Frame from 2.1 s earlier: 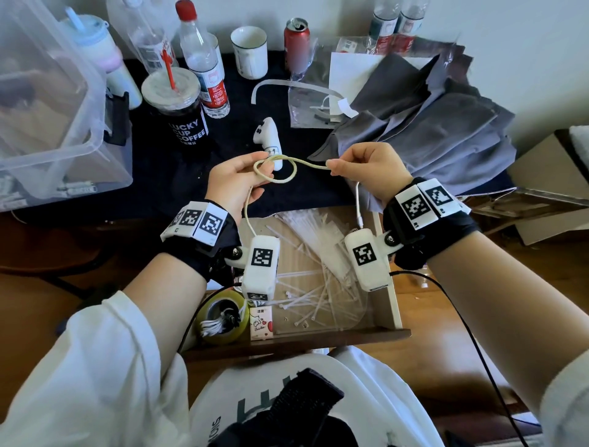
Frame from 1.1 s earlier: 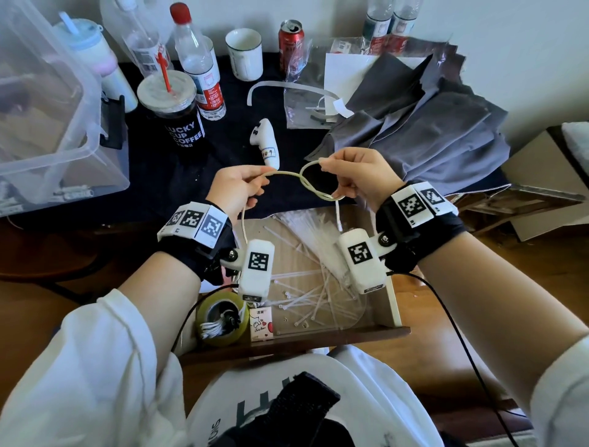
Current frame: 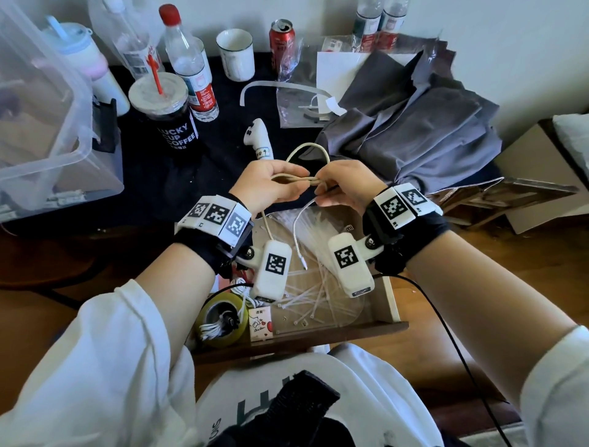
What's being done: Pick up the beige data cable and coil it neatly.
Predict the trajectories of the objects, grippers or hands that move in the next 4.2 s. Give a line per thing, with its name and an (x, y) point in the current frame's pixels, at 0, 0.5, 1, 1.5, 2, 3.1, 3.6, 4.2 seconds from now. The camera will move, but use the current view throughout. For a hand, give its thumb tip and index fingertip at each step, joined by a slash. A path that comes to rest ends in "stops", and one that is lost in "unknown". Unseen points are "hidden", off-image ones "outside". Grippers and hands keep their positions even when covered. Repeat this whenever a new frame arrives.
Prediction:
beige data cable: (304, 178) (307, 162) (304, 181) (309, 178) (305, 168) (319, 142) (304, 148) (271, 181)
left hand: (305, 184)/(308, 175) (289, 142)/(287, 150) (253, 199)/(262, 179) (263, 180)/(260, 190) (285, 200)/(279, 202) (286, 174)/(289, 195) (265, 128)/(287, 116) (277, 156)/(272, 132)
right hand: (316, 176)/(315, 182) (352, 183)/(341, 176) (350, 184)/(344, 181) (365, 178)/(356, 181) (353, 156)/(344, 158) (349, 128)/(343, 140) (323, 169)/(320, 187) (281, 200)/(284, 213)

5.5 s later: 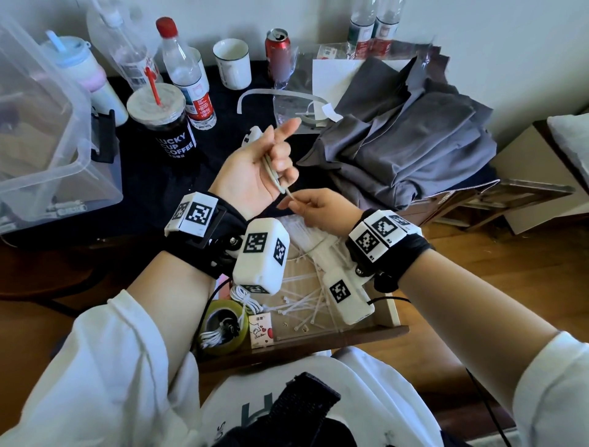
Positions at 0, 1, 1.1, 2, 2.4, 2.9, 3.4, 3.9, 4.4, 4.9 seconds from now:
beige data cable: (274, 175) (276, 181) (275, 182) (293, 196) (285, 187) (278, 190) (286, 177) (272, 169) (282, 198) (287, 177)
left hand: (274, 130)/(301, 123) (273, 142)/(296, 143) (273, 144)/(290, 139) (292, 158)/(308, 212) (270, 120)/(299, 118) (290, 171)/(285, 151) (291, 152)/(294, 183) (256, 124)/(265, 115) (280, 161)/(306, 215) (267, 136)/(260, 183)
right hand: (288, 204)/(279, 210) (279, 193)/(285, 197) (278, 194)/(286, 199) (297, 177)/(304, 171) (289, 194)/(278, 195) (282, 214)/(291, 216) (305, 162)/(296, 163) (282, 202)/(284, 207) (300, 171)/(310, 168) (295, 171)/(299, 196)

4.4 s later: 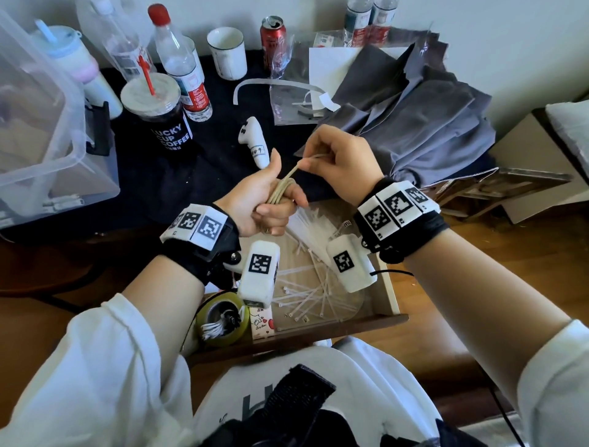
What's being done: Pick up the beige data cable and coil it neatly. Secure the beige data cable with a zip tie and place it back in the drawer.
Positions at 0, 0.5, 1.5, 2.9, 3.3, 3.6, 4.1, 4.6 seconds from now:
beige data cable: (281, 187) (286, 166) (282, 178) (272, 277) (269, 279) (267, 282) (270, 260) (267, 204)
white zip tie: hidden hidden hidden hidden hidden hidden (310, 271) (289, 213)
left hand: (278, 150)/(304, 204) (265, 123)/(259, 171) (293, 154)/(317, 176) (285, 277)/(290, 287) (282, 280)/(285, 289) (280, 284)/(283, 293) (287, 264)/(292, 269) (286, 201)/(286, 215)
right hand: (299, 160)/(309, 157) (293, 160)/(298, 185) (290, 173)/(289, 182) (343, 321)/(346, 323) (343, 307)/(349, 310) (342, 317)/(345, 318) (312, 270)/(319, 280) (286, 214)/(302, 215)

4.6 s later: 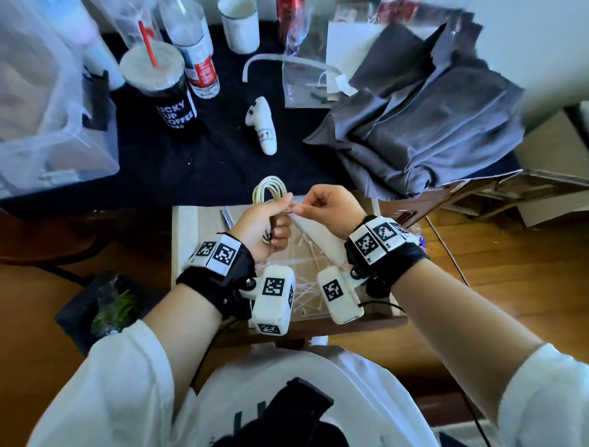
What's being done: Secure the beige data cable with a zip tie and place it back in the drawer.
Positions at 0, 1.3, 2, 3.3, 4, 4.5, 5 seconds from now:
beige data cable: (270, 195) (259, 163) (293, 169) (283, 156) (289, 203) (288, 166) (288, 199)
white zip tie: (293, 206) (295, 196) (266, 170) (301, 134) (312, 141) (308, 144) (313, 146)
left hand: (290, 194)/(289, 209) (286, 177)/(281, 177) (314, 196)/(295, 189) (290, 176)/(298, 175) (310, 200)/(309, 195) (295, 193)/(298, 188) (309, 196)/(306, 188)
right hand: (289, 207)/(307, 210) (308, 197)/(313, 201) (288, 175)/(291, 182) (276, 158)/(280, 151) (282, 165)/(281, 166) (271, 168)/(273, 158) (279, 167)/(281, 167)

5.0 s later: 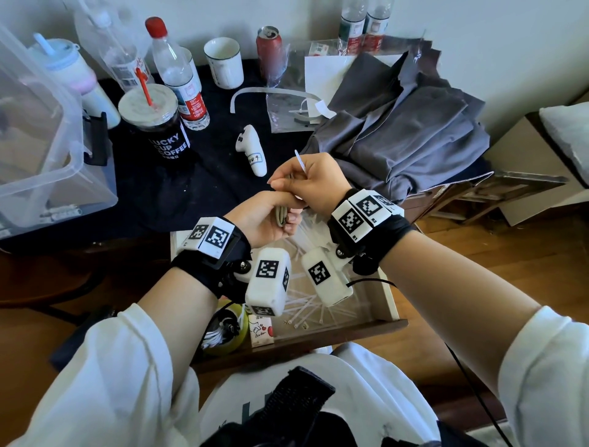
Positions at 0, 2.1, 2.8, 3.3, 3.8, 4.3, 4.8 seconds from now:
beige data cable: (282, 212) (293, 168) (284, 169) (277, 169) (264, 160) (267, 156) (272, 159)
white zip tie: (300, 163) (291, 150) (295, 154) (280, 152) (256, 169) (255, 169) (262, 169)
left hand: (301, 208)/(297, 201) (286, 199)/(279, 195) (298, 202)/(298, 197) (282, 186)/(298, 192) (284, 179)/(294, 190) (279, 179)/(289, 190) (292, 180)/(291, 190)
right hand: (271, 184)/(273, 183) (265, 169)/(278, 171) (266, 179)/(266, 174) (262, 161)/(270, 155) (266, 158)/(277, 161) (264, 161)/(279, 165) (266, 159)/(284, 163)

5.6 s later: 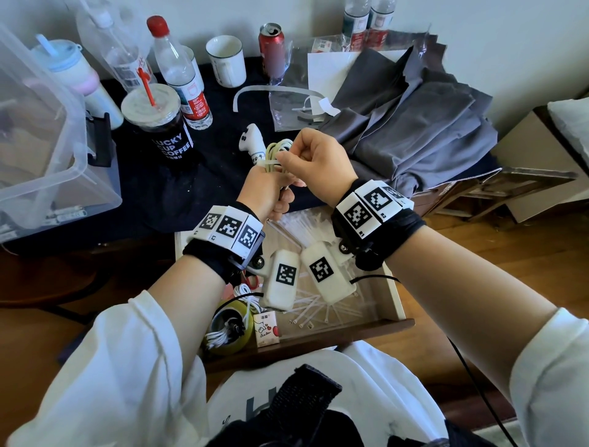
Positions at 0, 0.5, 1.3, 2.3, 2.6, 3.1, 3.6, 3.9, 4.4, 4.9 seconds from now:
beige data cable: (276, 155) (279, 164) (278, 164) (278, 164) (278, 162) (284, 176) (286, 188) (288, 194) (276, 177) (280, 175)
white zip tie: (268, 163) (267, 166) (273, 156) (269, 167) (269, 165) (272, 166) (299, 202) (281, 176) (275, 186) (280, 184)
left hand: (291, 180)/(295, 183) (290, 186)/(292, 190) (289, 183)/(295, 191) (290, 181)/(294, 192) (290, 180)/(293, 190) (286, 187)/(294, 190) (282, 196)/(282, 201) (278, 206)/(286, 213) (279, 198)/(280, 197) (278, 198)/(283, 196)
right hand: (278, 152)/(295, 159) (272, 155)/(291, 162) (279, 147)/(293, 159) (276, 155)/(291, 164) (275, 155)/(292, 164) (269, 156)/(287, 165) (278, 177)/(278, 185) (271, 176)/(278, 178) (286, 164)/(299, 180) (284, 190)/(301, 196)

